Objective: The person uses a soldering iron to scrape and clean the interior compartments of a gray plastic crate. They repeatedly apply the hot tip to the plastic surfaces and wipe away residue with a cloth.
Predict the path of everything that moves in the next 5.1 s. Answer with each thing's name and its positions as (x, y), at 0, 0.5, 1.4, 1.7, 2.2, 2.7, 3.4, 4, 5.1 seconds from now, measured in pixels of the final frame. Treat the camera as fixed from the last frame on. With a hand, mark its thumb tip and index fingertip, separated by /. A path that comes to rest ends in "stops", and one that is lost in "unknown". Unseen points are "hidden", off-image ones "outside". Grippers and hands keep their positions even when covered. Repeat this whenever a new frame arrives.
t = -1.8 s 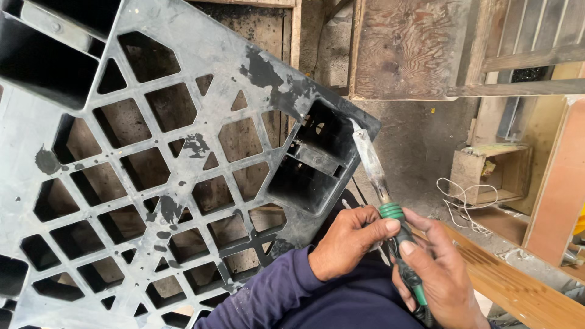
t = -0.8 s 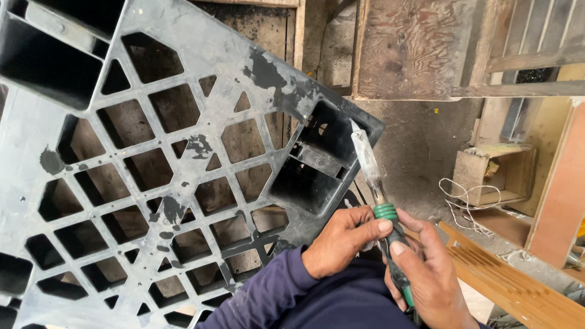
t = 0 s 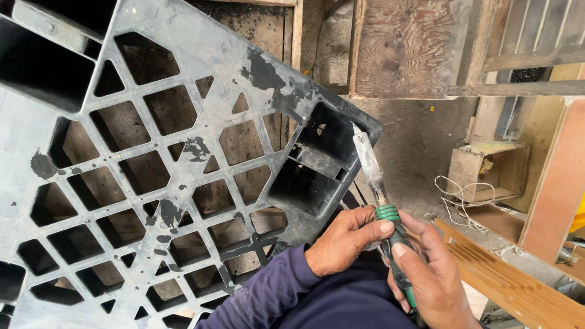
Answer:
green-handled soldering iron: (387, 213) (379, 202) (379, 208) (382, 212) (386, 214) (380, 209) (383, 210) (391, 217) (381, 201)
left hand: (388, 224)/(395, 231) (383, 213)/(377, 228) (384, 220)/(379, 233) (386, 222)/(383, 233) (389, 224)/(393, 232) (383, 219)/(386, 230) (385, 219)/(391, 227) (392, 228)/(402, 236) (385, 210)/(394, 213)
right hand: (398, 249)/(395, 212) (397, 236)/(389, 204) (396, 241)/(390, 210) (398, 245)/(393, 214) (400, 250)/(398, 214) (395, 245)/(393, 211) (400, 245)/(396, 212) (397, 268)/(405, 218) (395, 246)/(395, 207)

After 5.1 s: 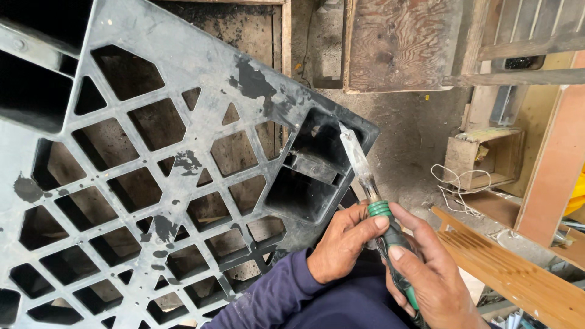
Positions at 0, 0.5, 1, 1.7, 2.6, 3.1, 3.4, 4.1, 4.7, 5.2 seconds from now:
green-handled soldering iron: (378, 209) (389, 224) (482, 216) (568, 191) (524, 251) (435, 199) (380, 162) (382, 157) (412, 119) (368, 187)
small wadded gray cloth: hidden hidden (322, 183) (363, 145) (404, 252) hidden hidden hidden hidden hidden
left hand: (383, 220)/(393, 221) (391, 236)/(403, 241) (334, 191)/(326, 166) (364, 144)/(351, 134) (407, 255)/(404, 236) (317, 214)/(315, 202) (297, 165)/(298, 159) (352, 205)/(349, 219) (353, 202)/(349, 215) (354, 201)/(349, 215)
right hand: (395, 255)/(393, 213) (402, 282)/(401, 238) (524, 312)/(527, 244) outside/(569, 231) (543, 324)/(500, 214) (386, 213)/(417, 179) (347, 193)/(362, 165) (347, 179)/(358, 165) (376, 130)/(391, 123) (339, 202)/(346, 191)

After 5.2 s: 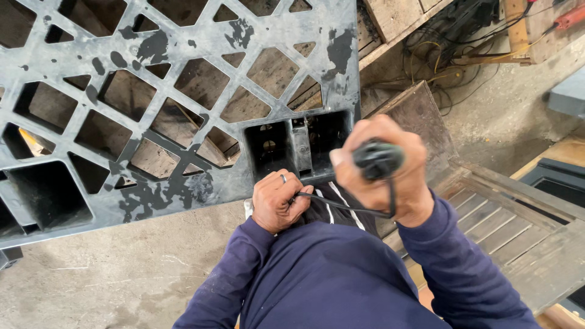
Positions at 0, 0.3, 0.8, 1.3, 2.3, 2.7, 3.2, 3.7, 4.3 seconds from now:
green-handled soldering iron: (373, 160) (336, 162) (380, 154) (416, 148) (398, 152) (400, 148) (370, 151) (374, 144) (368, 176)
right hand: (339, 154)/(357, 148) (312, 178)/(321, 158) (347, 146)/(363, 142) (383, 135)/(400, 138) (365, 138)/(383, 141) (368, 137)/(387, 138) (333, 145)/(350, 141) (338, 140)/(355, 138) (336, 169)/(346, 163)

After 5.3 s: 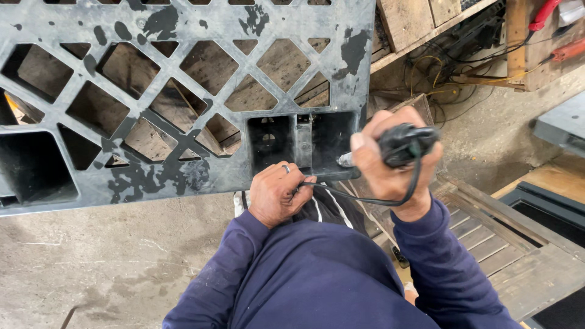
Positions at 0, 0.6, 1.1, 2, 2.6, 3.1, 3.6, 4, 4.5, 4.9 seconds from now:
green-handled soldering iron: (395, 146) (421, 162) (365, 155) (360, 174) (344, 176) (345, 177) (346, 176) (354, 170) (358, 173) (349, 179)
right hand: (358, 140)/(375, 138) (393, 147)/(407, 152) (332, 152)/(351, 148) (322, 172)/(335, 167) (317, 189)/(328, 177) (315, 187)/(327, 177) (318, 189)/(330, 179) (319, 170)/(334, 165) (321, 171)/(338, 168) (317, 187)/(331, 180)

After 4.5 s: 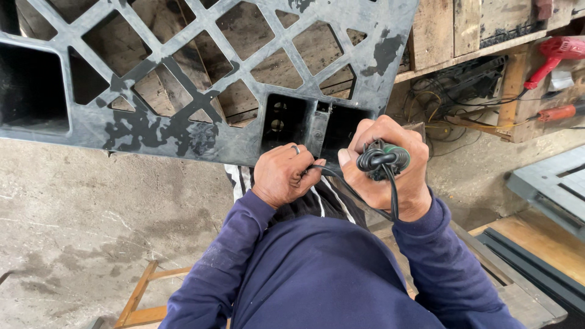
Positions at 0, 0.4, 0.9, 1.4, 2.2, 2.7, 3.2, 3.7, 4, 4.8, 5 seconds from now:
green-handled soldering iron: (382, 159) (372, 163) (377, 160) (389, 152) (436, 162) (412, 166) (368, 176) (402, 159) (406, 165) (368, 147) (359, 161)
right hand: (343, 151)/(363, 150) (337, 166)/(354, 160) (339, 160)/(354, 155) (350, 148)/(367, 143) (446, 145)/(449, 150) (369, 159)/(388, 156) (338, 178)/(350, 170) (362, 149)/(383, 150) (371, 153)/(391, 153) (334, 156)/(348, 148) (330, 172)/(344, 160)

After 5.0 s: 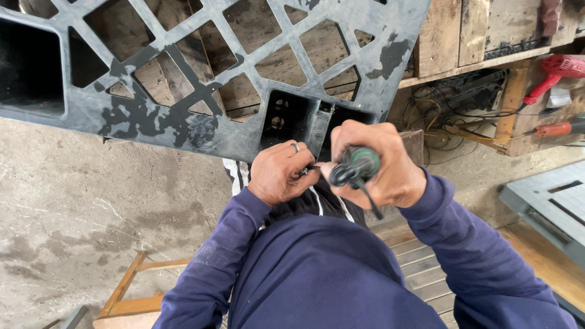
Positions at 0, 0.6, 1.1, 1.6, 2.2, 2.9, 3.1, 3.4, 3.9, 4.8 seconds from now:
green-handled soldering iron: (358, 164) (349, 168) (335, 177) (378, 170) (389, 158) (423, 161) (413, 158) (366, 162) (477, 217) (536, 210)
small wadded gray cloth: hidden hidden hidden hidden (304, 173) (303, 173) (303, 173) (301, 174) (342, 153) (368, 172)
left hand: (321, 171)/(307, 167) (322, 173)/(306, 166) (318, 174)/(307, 165) (322, 170)/(307, 168) (322, 170)/(308, 168) (325, 170)/(308, 169) (324, 172)/(307, 169) (317, 178)/(308, 169) (342, 163)/(348, 142) (362, 169)/(363, 165)
right hand: (328, 174)/(343, 163) (324, 180)/(335, 166) (317, 190)/(326, 170) (342, 167)/(357, 162) (352, 150)/(372, 150) (389, 143)/(410, 151) (373, 144)/(396, 145) (334, 170)/(352, 158) (523, 305)/(552, 294) outside/(560, 276)

